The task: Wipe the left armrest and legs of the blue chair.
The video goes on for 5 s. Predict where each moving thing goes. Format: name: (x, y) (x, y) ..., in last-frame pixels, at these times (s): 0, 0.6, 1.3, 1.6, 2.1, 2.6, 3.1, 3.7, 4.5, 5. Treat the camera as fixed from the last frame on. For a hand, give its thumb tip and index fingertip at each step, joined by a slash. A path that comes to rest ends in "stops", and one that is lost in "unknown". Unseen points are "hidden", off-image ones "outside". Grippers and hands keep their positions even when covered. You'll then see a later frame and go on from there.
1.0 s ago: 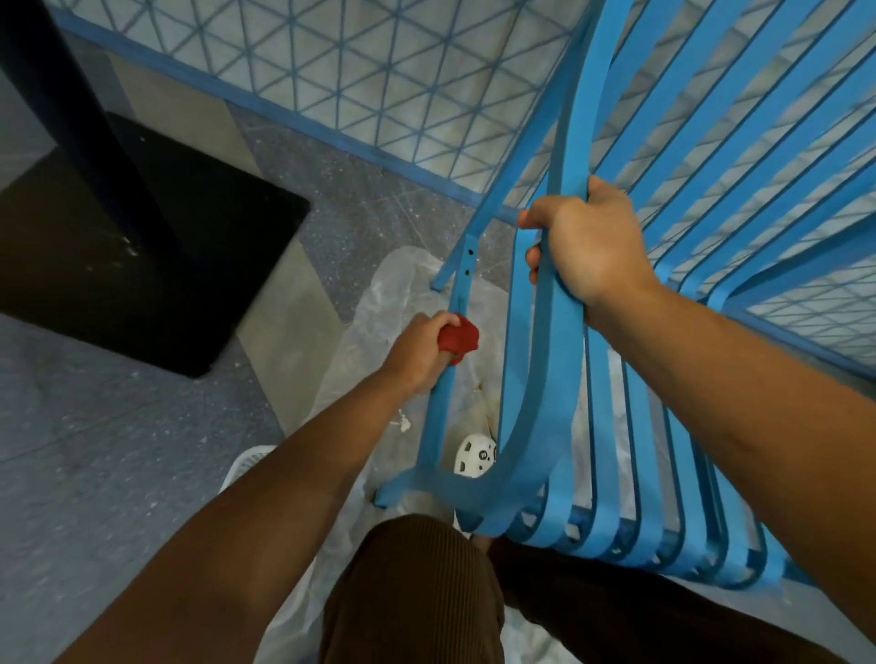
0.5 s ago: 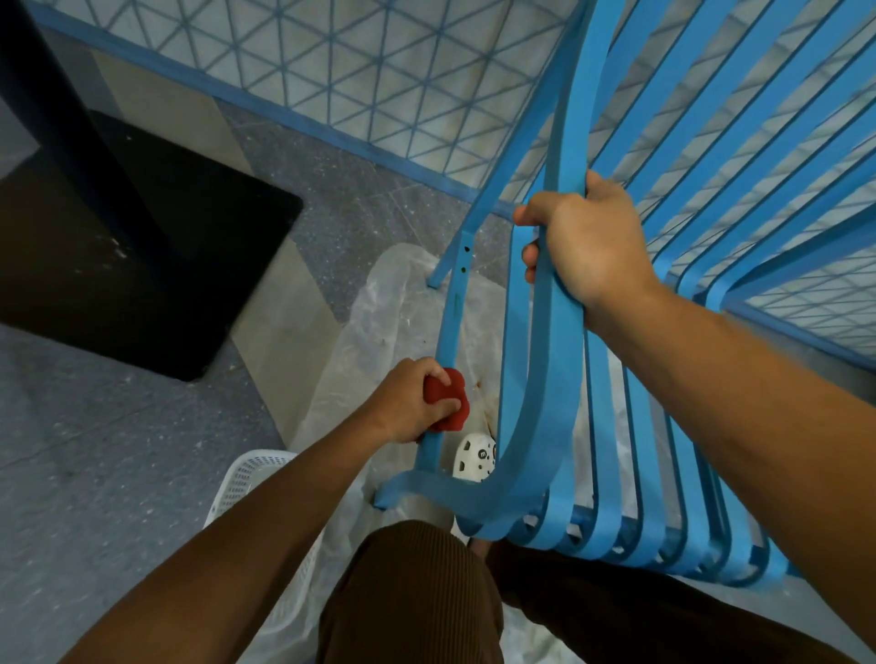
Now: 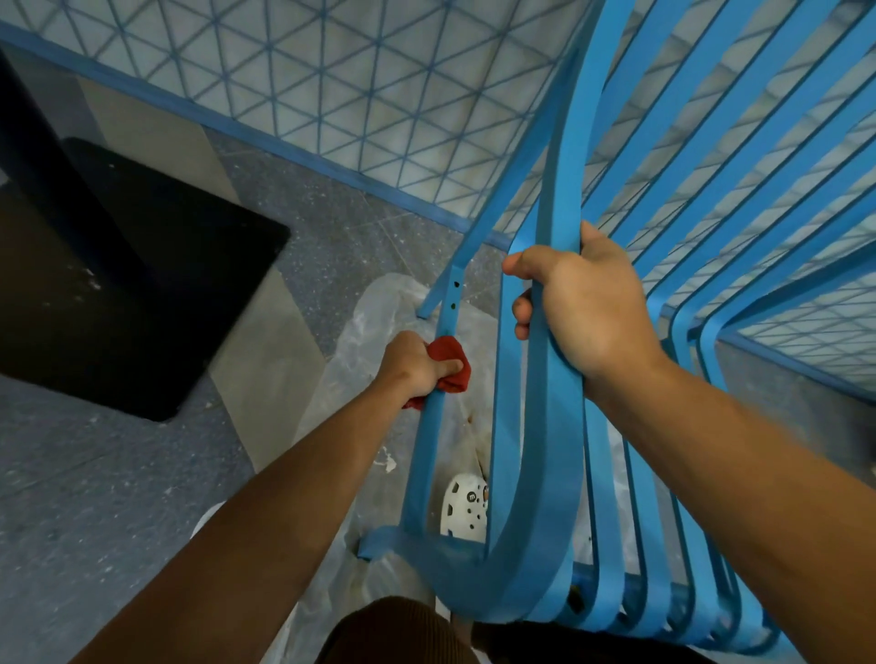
red cloth: (448, 364) (451, 351) (454, 302) (449, 339) (459, 281) (455, 271) (447, 291) (439, 349) (446, 307) (435, 378)
blue slatted chair: (643, 356) (647, 349) (647, 313) (646, 314) (648, 302) (650, 305) (651, 313) (649, 319) (654, 322) (656, 327)
left hand: (463, 360)/(433, 357) (465, 358)/(431, 339) (469, 306)/(439, 301) (465, 351)/(434, 338) (454, 284)/(439, 283) (459, 275)/(452, 285) (463, 295)/(444, 301) (456, 355)/(433, 345) (467, 312)/(441, 314) (453, 386)/(427, 372)

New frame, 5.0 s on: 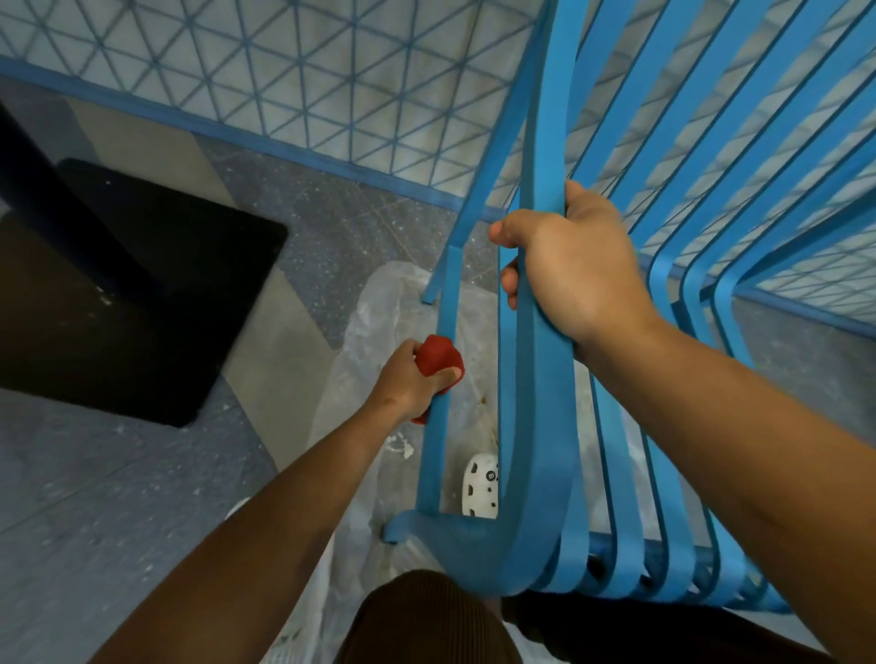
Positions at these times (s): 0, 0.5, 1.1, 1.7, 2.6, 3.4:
red cloth: (439, 361) (428, 422) (402, 421) (347, 413) (225, 560) (255, 553)
blue slatted chair: (660, 288) (666, 292) (689, 301) (668, 296) (593, 329) (593, 329)
left hand: (458, 368)/(431, 356) (448, 431)/(426, 414) (421, 408)/(405, 395) (361, 390)/(328, 381) (212, 507)/(240, 500) (226, 561)/(238, 548)
right hand: (507, 228)/(521, 220) (506, 232)/(509, 226) (563, 329)/(521, 388) (521, 259)/(480, 317) (213, 569)/(231, 458) (292, 530)/(303, 530)

